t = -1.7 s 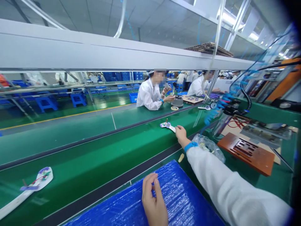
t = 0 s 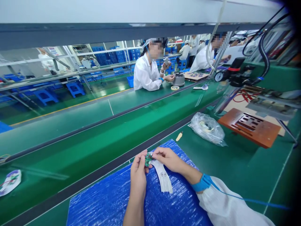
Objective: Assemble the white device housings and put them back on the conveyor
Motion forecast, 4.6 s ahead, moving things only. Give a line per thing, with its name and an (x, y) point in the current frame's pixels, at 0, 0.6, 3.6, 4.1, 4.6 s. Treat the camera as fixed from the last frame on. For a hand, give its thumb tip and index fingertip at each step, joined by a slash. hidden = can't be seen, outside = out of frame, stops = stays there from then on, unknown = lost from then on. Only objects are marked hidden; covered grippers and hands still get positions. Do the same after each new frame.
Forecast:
white device housing with purple trim: (159, 169) (162, 171) (57, 172) stops
white device housing with purple trim: hidden hidden (179, 105) (179, 105) (162, 109)
right hand: (153, 155)/(153, 159) (153, 155)/(153, 158) (153, 150)/(153, 155) (171, 121)/(170, 120) (163, 113)/(165, 111)

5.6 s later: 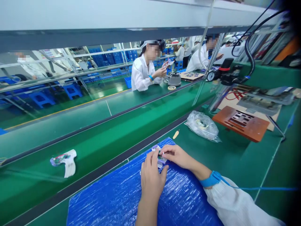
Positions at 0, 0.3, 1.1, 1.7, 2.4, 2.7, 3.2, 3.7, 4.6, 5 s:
white device housing with purple trim: (159, 158) (160, 156) (163, 157) (166, 156) (167, 155) (167, 156) (166, 156) (167, 155) (163, 150) (114, 126)
left hand: (162, 165)/(158, 150) (156, 159)/(149, 151) (164, 163)/(160, 156) (154, 157)/(154, 151) (154, 157)/(155, 148) (154, 158)/(154, 149) (153, 158)/(154, 150) (155, 158)/(155, 148) (148, 154)/(145, 145) (107, 129)/(101, 127)
right hand: (162, 154)/(159, 155) (161, 150)/(160, 155) (161, 151)/(161, 155) (160, 155)/(160, 158) (160, 155)/(160, 159) (160, 156)/(160, 159) (160, 156)/(159, 160) (160, 156)/(160, 159) (161, 150)/(159, 151) (163, 145)/(160, 147)

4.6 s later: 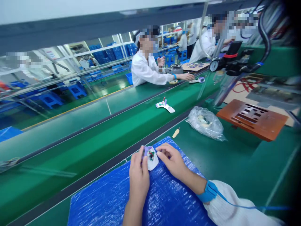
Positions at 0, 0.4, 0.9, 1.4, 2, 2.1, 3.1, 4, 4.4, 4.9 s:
white device housing with purple trim: (151, 158) (103, 130) (53, 165) stops
white device housing with purple trim: (165, 106) (165, 106) (156, 105) (156, 146) (138, 170) (136, 169) (141, 165) (149, 162) (151, 161) (153, 160)
left hand: (144, 156)/(141, 145) (104, 130)/(99, 128) (171, 114)/(168, 113) (142, 161)/(147, 152) (155, 168)/(149, 153) (153, 169)/(145, 153) (153, 165)/(146, 153) (150, 161)/(152, 151) stops
right hand: (158, 152)/(156, 152) (160, 146)/(158, 147) (165, 140)/(162, 142) (176, 135)/(172, 134) (156, 162)/(155, 165) (156, 162)/(154, 165) (155, 165)/(156, 168) (155, 159)/(155, 164) stops

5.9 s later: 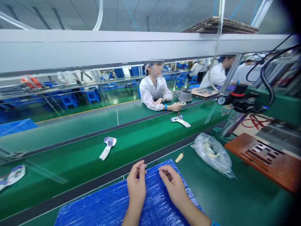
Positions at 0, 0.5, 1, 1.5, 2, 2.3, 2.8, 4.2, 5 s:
white device housing with purple trim: (181, 121) (170, 123) (132, 151) (137, 181) (147, 177) (151, 178) (153, 180) (153, 180) (155, 179)
left hand: (144, 167)/(143, 163) (135, 163)/(137, 160) (140, 162)/(138, 154) (139, 174)/(143, 167) (156, 179)/(157, 177) (151, 187)/(164, 185) (153, 181)/(154, 173) (154, 184)/(155, 172) (154, 175)/(154, 160)
right hand: (160, 172)/(158, 173) (177, 125)/(181, 123) (148, 164)/(149, 154) (158, 175)/(154, 171) (158, 172)/(156, 175) (159, 170)/(158, 171) (158, 169)/(158, 173) (155, 175)/(154, 180) (158, 174)/(155, 177)

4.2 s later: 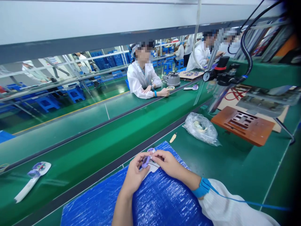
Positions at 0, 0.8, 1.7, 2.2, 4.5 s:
white device housing with purple trim: (149, 161) (152, 160) (153, 159) (114, 136) (67, 165)
left hand: (152, 164)/(151, 154) (150, 157)/(149, 145) (150, 157)/(151, 146) (118, 137)/(115, 133) (130, 169)/(141, 169)
right hand: (151, 157)/(151, 161) (154, 155)/(152, 159) (154, 155)/(153, 158) (156, 151)/(155, 149) unknown

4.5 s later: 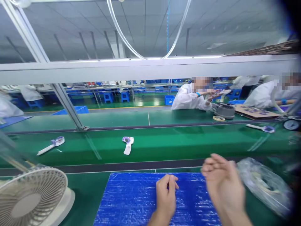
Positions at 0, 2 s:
left hand: (170, 174)/(176, 181) (183, 184)/(178, 194)

